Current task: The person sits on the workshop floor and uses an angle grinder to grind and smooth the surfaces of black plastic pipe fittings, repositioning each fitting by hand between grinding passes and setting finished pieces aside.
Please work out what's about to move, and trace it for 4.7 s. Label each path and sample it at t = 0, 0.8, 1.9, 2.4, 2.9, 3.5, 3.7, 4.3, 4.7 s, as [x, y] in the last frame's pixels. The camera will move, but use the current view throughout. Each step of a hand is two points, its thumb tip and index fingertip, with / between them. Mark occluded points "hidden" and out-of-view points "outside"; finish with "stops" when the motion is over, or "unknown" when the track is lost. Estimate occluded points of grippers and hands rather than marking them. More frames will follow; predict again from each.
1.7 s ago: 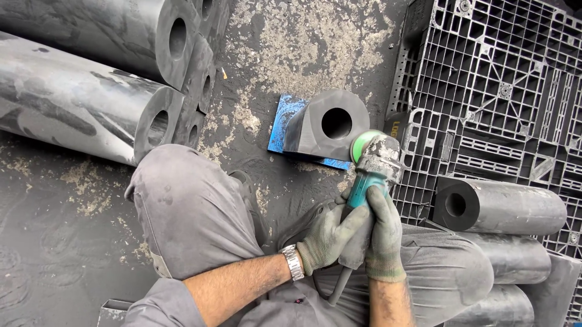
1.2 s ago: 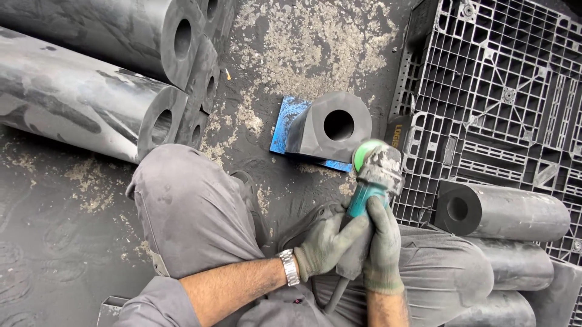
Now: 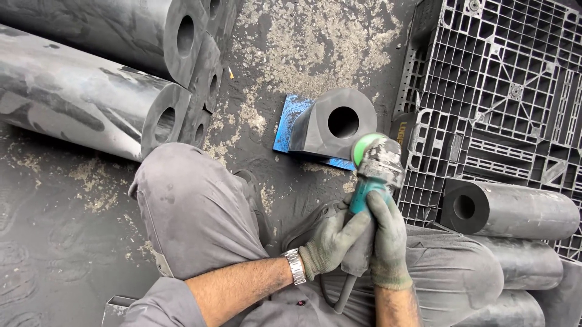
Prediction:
teal angle grinder with green disc: [371, 190] [370, 195] [350, 192] [332, 175] [328, 159] [329, 169] [329, 172] [328, 167] [327, 165]
left hand: [366, 219]/[363, 225] [363, 221]/[360, 229] [347, 222]/[352, 224] [330, 204]/[339, 205] [326, 188]/[338, 193] [327, 200]/[338, 198] [328, 203]/[335, 200] [324, 196]/[337, 202] [324, 194]/[337, 202]
right hand: [376, 195]/[360, 193] [374, 200]/[359, 194] [351, 198]/[338, 194] [333, 180]/[321, 177] [330, 163]/[317, 162] [327, 175]/[318, 173] [328, 177]/[318, 177] [325, 171]/[316, 171] [323, 169]/[318, 169]

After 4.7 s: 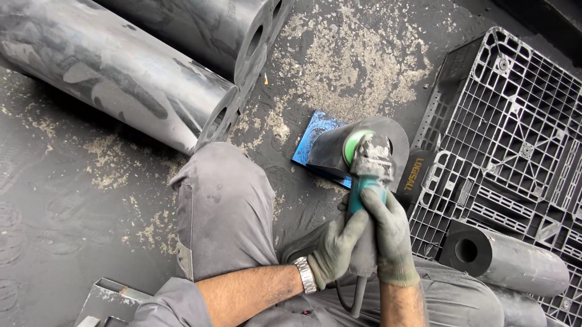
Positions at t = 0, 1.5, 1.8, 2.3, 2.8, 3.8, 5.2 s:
teal angle grinder with green disc: [369, 186] [375, 169] [393, 165] [382, 166] [370, 193] [376, 209] [368, 193]
left hand: [363, 214]/[368, 224] [370, 197]/[376, 206] [387, 191]/[388, 196] [378, 194]/[380, 195] [368, 222]/[369, 212] [368, 239]/[368, 245] [364, 221]/[366, 229]
right hand: [368, 190]/[357, 188] [381, 175]/[365, 169] [400, 170]/[382, 161] [386, 169]/[372, 164] [372, 198]/[358, 192] [377, 216]/[362, 212] [370, 197]/[356, 194]

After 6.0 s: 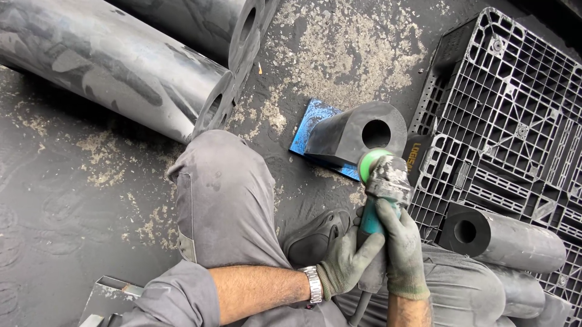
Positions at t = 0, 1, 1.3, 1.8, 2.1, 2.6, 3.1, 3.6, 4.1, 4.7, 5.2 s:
teal angle grinder with green disc: [380, 205] [370, 203] [375, 205] [371, 197] [383, 199] [381, 210] [391, 218] [425, 254] [397, 245] [376, 230] [380, 222]
black D-shaped pipe fitting: [358, 136] [358, 136] [358, 136] [358, 136] [358, 136] [358, 136] [358, 136] [373, 145] [367, 145] [371, 149] [371, 147]
left hand: [380, 239]/[369, 247] [368, 235]/[368, 229] [373, 237]/[368, 237] [372, 228]/[364, 233] [381, 228]/[376, 233] [379, 242]/[372, 244] [389, 251]/[377, 261] [381, 149]/[354, 114] [372, 135]/[392, 104] [396, 119]/[394, 115] [395, 117]/[392, 113]
right hand: [386, 203]/[374, 206] [365, 202]/[359, 197] [374, 202]/[367, 201] [370, 193]/[361, 190] [388, 194]/[374, 195] [381, 207]/[371, 204] [395, 217]/[384, 215] [438, 255]/[421, 241] [394, 245]/[389, 236] [369, 233]/[365, 222] [373, 226]/[369, 215]

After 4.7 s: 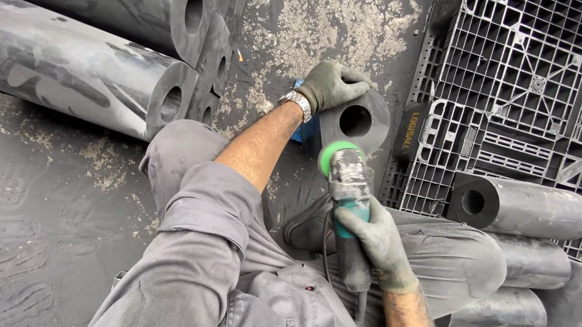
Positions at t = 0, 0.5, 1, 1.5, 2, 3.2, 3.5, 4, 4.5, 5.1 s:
teal angle grinder with green disc: [351, 207] [353, 199] [354, 190] [364, 183] [402, 201] [378, 203] [378, 207] [394, 194] [384, 177] [376, 152]
left hand: [366, 89]/[366, 84] [365, 86]/[365, 83] [365, 85]/[363, 82] [365, 85]/[360, 80] [354, 107]/[321, 70] [345, 118]/[356, 58] [347, 119]/[358, 57] [356, 95]/[356, 59] [356, 94]/[356, 61] [351, 80]/[352, 67]
right hand: [342, 211]/[342, 201] [343, 203]/[343, 192] [344, 193]/[345, 185] [357, 185]/[357, 177] [404, 199]/[394, 195] [372, 203]/[368, 196] [374, 209]/[369, 203] [392, 193]/[380, 192] [386, 175]/[375, 175] [376, 149]/[366, 149]

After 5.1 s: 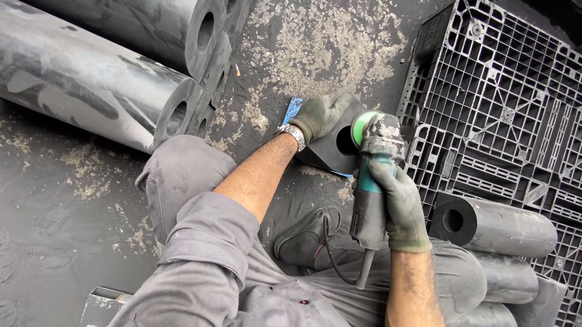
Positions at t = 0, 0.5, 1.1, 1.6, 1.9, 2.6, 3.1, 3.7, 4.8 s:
teal angle grinder with green disc: [376, 167] [371, 164] [386, 198] [388, 187] [381, 158] [379, 178] [388, 197] [385, 208] [384, 205]
right hand: [378, 165]/[367, 163] [371, 161]/[362, 161] [389, 195]/[377, 191] [392, 182]/[379, 182] [386, 154]/[374, 153] [382, 172]/[368, 171] [395, 191]/[381, 189] [390, 203]/[377, 200] [387, 202]/[376, 203]

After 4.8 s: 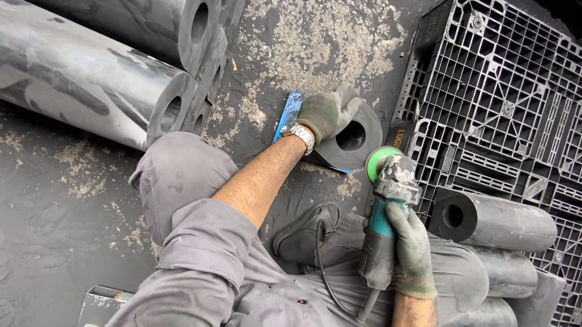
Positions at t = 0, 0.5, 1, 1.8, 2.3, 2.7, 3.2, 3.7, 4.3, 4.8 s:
teal angle grinder with green disc: [388, 208] [384, 217] [382, 216] [387, 225] [371, 221] [380, 222] [384, 218] [393, 213] [397, 211] [392, 208]
right hand: [392, 205]/[380, 205] [384, 217]/[374, 213] [380, 216]/[372, 212] [388, 223]/[378, 218] [368, 220]/[362, 214] [380, 221]/[370, 217] [385, 215]/[375, 212] [398, 210]/[383, 208] [400, 209]/[389, 206] [394, 208]/[383, 205]

